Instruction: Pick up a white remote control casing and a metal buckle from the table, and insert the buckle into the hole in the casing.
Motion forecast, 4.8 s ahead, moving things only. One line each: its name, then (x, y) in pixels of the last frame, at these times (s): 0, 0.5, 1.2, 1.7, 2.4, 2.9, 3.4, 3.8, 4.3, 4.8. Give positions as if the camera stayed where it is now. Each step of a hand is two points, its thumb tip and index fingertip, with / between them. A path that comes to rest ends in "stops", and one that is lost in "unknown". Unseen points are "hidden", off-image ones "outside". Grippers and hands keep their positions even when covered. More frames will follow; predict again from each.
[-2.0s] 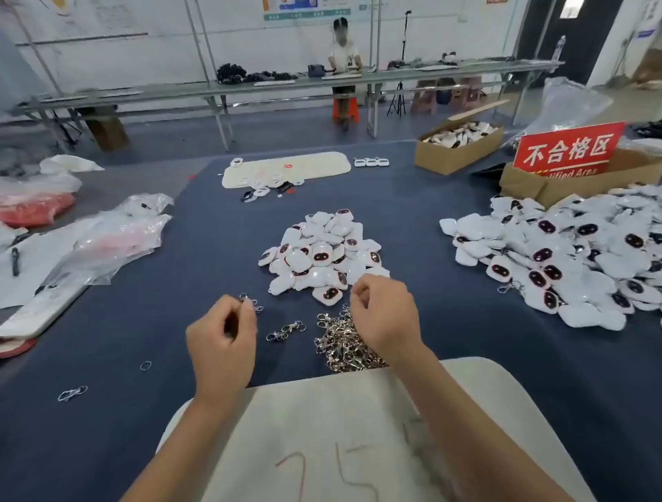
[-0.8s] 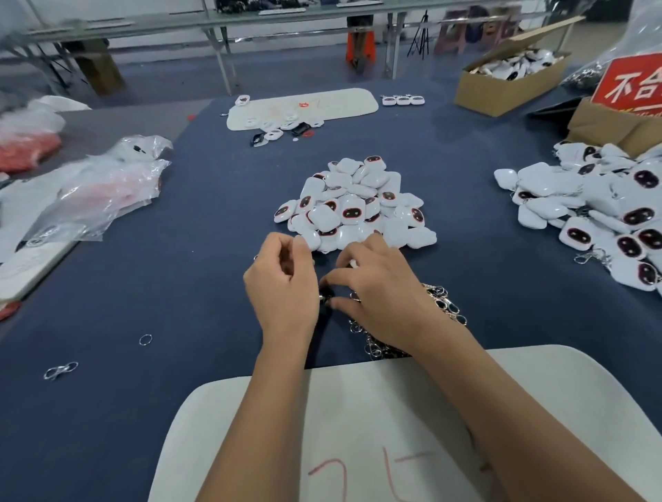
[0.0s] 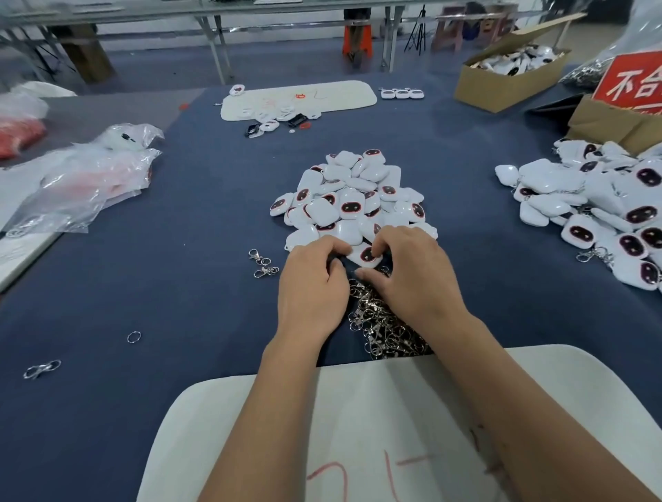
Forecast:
white remote control casing: (365, 256) (341, 244) (292, 240) (352, 264) (348, 259) (362, 252) (352, 251) (357, 257) (357, 247) (371, 238)
metal buckle with ring: (332, 290) (338, 287) (365, 265) (383, 251) (387, 246) (386, 249) (388, 249) (391, 256) (379, 245) (366, 235)
left hand: (330, 261)/(352, 247) (327, 233)/(326, 220) (280, 231)/(285, 221) (376, 259)/(380, 255) (368, 245)/(376, 253) (378, 249)/(375, 242) (367, 253)/(376, 250) (386, 252)/(383, 256) (373, 239)/(380, 244) (354, 226)/(360, 230)
right hand: (355, 270)/(377, 255) (343, 261)/(361, 244) (305, 290)/(310, 294) (384, 256)/(394, 251) (402, 239)/(400, 242) (394, 246)/(395, 244) (394, 246)/(394, 243) (392, 249)/(401, 250) (379, 253)/(373, 264) (376, 267)/(381, 244)

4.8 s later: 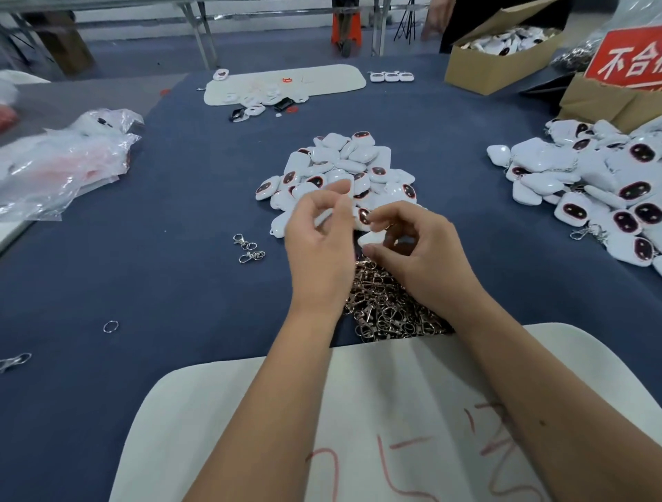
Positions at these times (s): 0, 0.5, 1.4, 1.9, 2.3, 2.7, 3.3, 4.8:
white remote control casing: (360, 218) (377, 227) (414, 231) (416, 226) (419, 225) (418, 227) (415, 232) (409, 235)
metal buckle with ring: (355, 213) (360, 222) (369, 237) (379, 230) (379, 225) (368, 226) (370, 227) (366, 241)
left hand: (342, 204)/(348, 209) (340, 218)/(339, 214) (359, 235)/(372, 226) (379, 232)/(379, 226) (372, 232)/(372, 237) (353, 226)/(360, 229) (367, 234)/(367, 238) (358, 242)/(360, 247)
right hand: (366, 249)/(371, 224) (375, 232)/(390, 255) (373, 231)/(373, 239) (383, 219)/(380, 237) (379, 216)/(378, 231) (379, 224)/(371, 221) (376, 230)/(373, 231) (371, 237)/(371, 241)

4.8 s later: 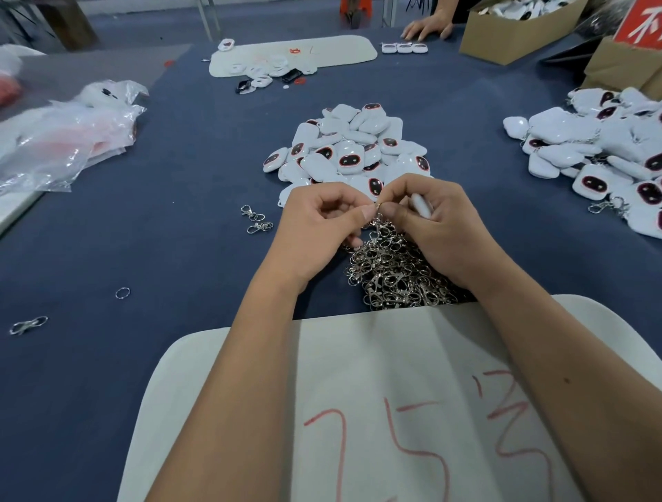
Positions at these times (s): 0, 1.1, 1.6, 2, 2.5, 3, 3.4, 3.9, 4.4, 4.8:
white remote control casing: (421, 205) (426, 205) (430, 205) (431, 202) (437, 199) (425, 213) (440, 197) (437, 201) (441, 199) (437, 207)
metal buckle with ring: (376, 211) (382, 209) (386, 207) (387, 200) (391, 202) (390, 207) (389, 193) (390, 188) (396, 194) (391, 203)
left hand: (368, 212)/(370, 216) (367, 204)/(376, 214) (372, 198)/(377, 205) (367, 192)/(374, 202) (370, 189)/(375, 198) (371, 207)/(377, 214) (373, 194)/(378, 198) (376, 193)/(383, 195) (385, 201)/(388, 204) (380, 200)/(387, 207)
right hand: (381, 208)/(381, 212) (391, 204)/(388, 204) (391, 202)/(389, 208) (396, 192)/(392, 197) (395, 194)/(396, 203) (405, 203)/(396, 207) (400, 189)/(391, 192) (391, 197)/(387, 201) (398, 194)/(397, 204) (398, 190)/(397, 199)

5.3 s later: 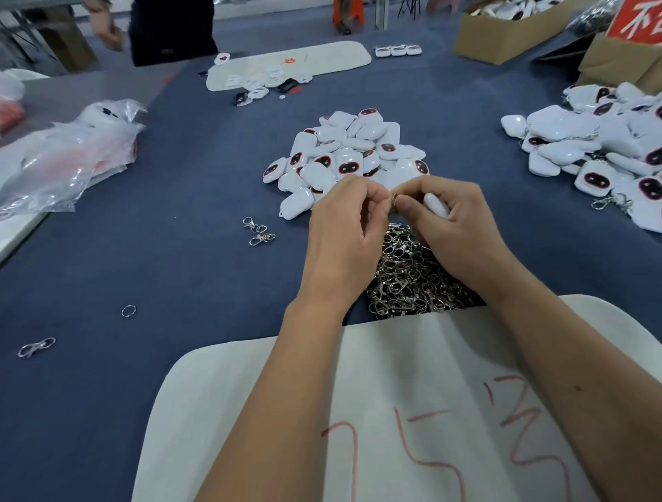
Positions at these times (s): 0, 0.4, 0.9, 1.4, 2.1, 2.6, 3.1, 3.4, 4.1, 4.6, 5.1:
white remote control casing: (435, 205) (439, 203) (441, 197) (441, 193) (427, 204) (424, 204) (427, 203) (426, 203) (423, 203) (432, 195) (421, 200)
metal buckle with ring: (393, 203) (393, 207) (397, 200) (394, 222) (405, 223) (406, 215) (407, 208) (407, 210) (404, 207) (413, 203) (400, 205)
left hand: (380, 202)/(381, 209) (378, 201)/(383, 207) (381, 189)/(388, 195) (372, 214)/(385, 222) (391, 217)/(403, 225) (376, 228)/(395, 223) (389, 217)/(397, 213) (392, 215)/(400, 210) (391, 214)/(401, 212) (407, 215)/(401, 205) (385, 212)/(394, 212)
right hand: (398, 203)/(390, 209) (396, 199)/(391, 205) (398, 193)/(394, 199) (437, 171)/(421, 177) (426, 188)/(415, 194) (421, 189)/(414, 200) (429, 195)/(424, 196) (427, 197)/(421, 196) (424, 188)/(418, 194) (433, 182)/(425, 188) (422, 176)/(424, 192)

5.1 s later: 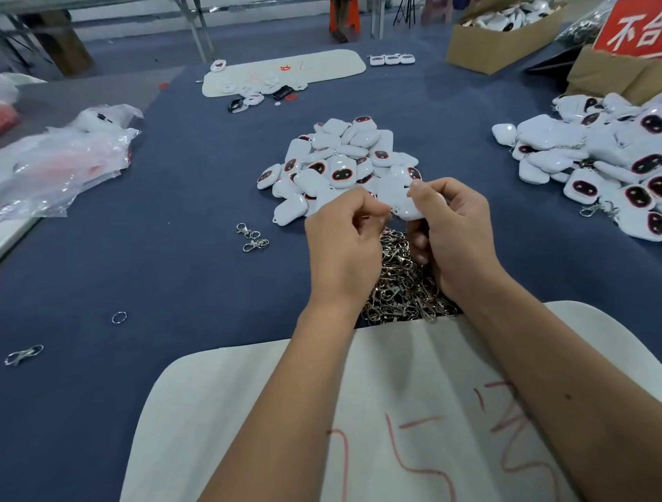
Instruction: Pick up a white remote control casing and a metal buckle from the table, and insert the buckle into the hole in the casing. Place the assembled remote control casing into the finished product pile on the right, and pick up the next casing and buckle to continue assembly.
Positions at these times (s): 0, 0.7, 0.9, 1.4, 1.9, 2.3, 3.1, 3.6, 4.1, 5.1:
white remote control casing: (413, 206) (413, 197) (410, 200) (407, 201) (408, 199) (416, 198) (445, 178) (517, 130) (478, 122) (478, 122)
metal buckle with ring: (392, 211) (395, 202) (394, 204) (387, 207) (390, 207) (395, 204) (429, 192) (458, 163) (488, 135) (488, 135)
left hand: (377, 218)/(386, 218) (389, 209)/(388, 201) (386, 211)/(383, 206) (375, 217)/(379, 220) (379, 209)/(382, 199) (388, 209)/(386, 205) (429, 193)/(432, 184) (497, 176)/(514, 144) (413, 215)/(430, 201) (346, 185)/(353, 196)
right hand: (414, 183)/(415, 198) (414, 176)/(401, 184) (410, 181)/(398, 189) (412, 178)/(417, 195) (412, 179)/(416, 192) (418, 177)/(422, 193) (467, 155)/(479, 175) (549, 172)/(564, 154) (445, 189)/(435, 180) (361, 200)/(365, 188)

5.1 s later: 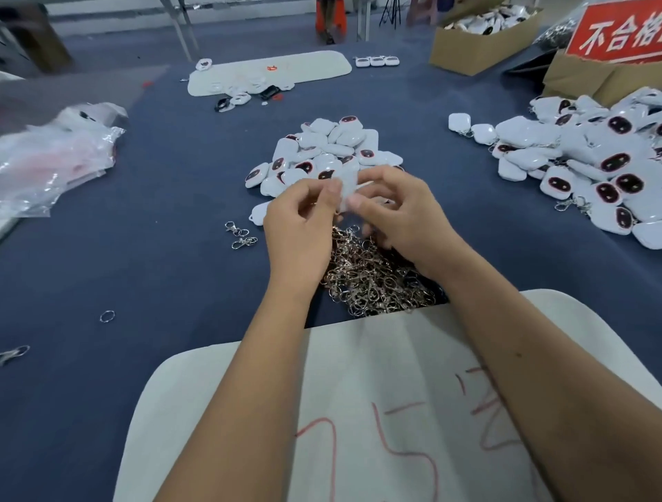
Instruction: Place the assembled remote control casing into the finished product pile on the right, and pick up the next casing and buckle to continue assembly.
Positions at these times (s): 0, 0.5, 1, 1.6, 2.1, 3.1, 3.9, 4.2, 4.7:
white remote control casing: (345, 188) (398, 206) (389, 222) (395, 208) (398, 221) (394, 204) (394, 206) (397, 209) (400, 217)
metal buckle with ring: hidden (354, 229) (359, 209) (356, 208) (368, 203) (358, 209) (359, 213) (359, 213) (365, 208)
left hand: (333, 183)/(340, 194) (366, 227)/(357, 221) (353, 202)/(348, 195) (354, 202)/(344, 194) (357, 202)/(362, 197) (340, 202)/(347, 210) (340, 203)/(349, 213) (344, 206)/(351, 216) (347, 198)/(355, 206)
right hand: (347, 198)/(351, 186) (401, 191)/(404, 182) (372, 189)/(362, 189) (359, 200)/(358, 208) (369, 194)/(369, 203) (370, 196)/(363, 201) (370, 195)/(366, 207) stops

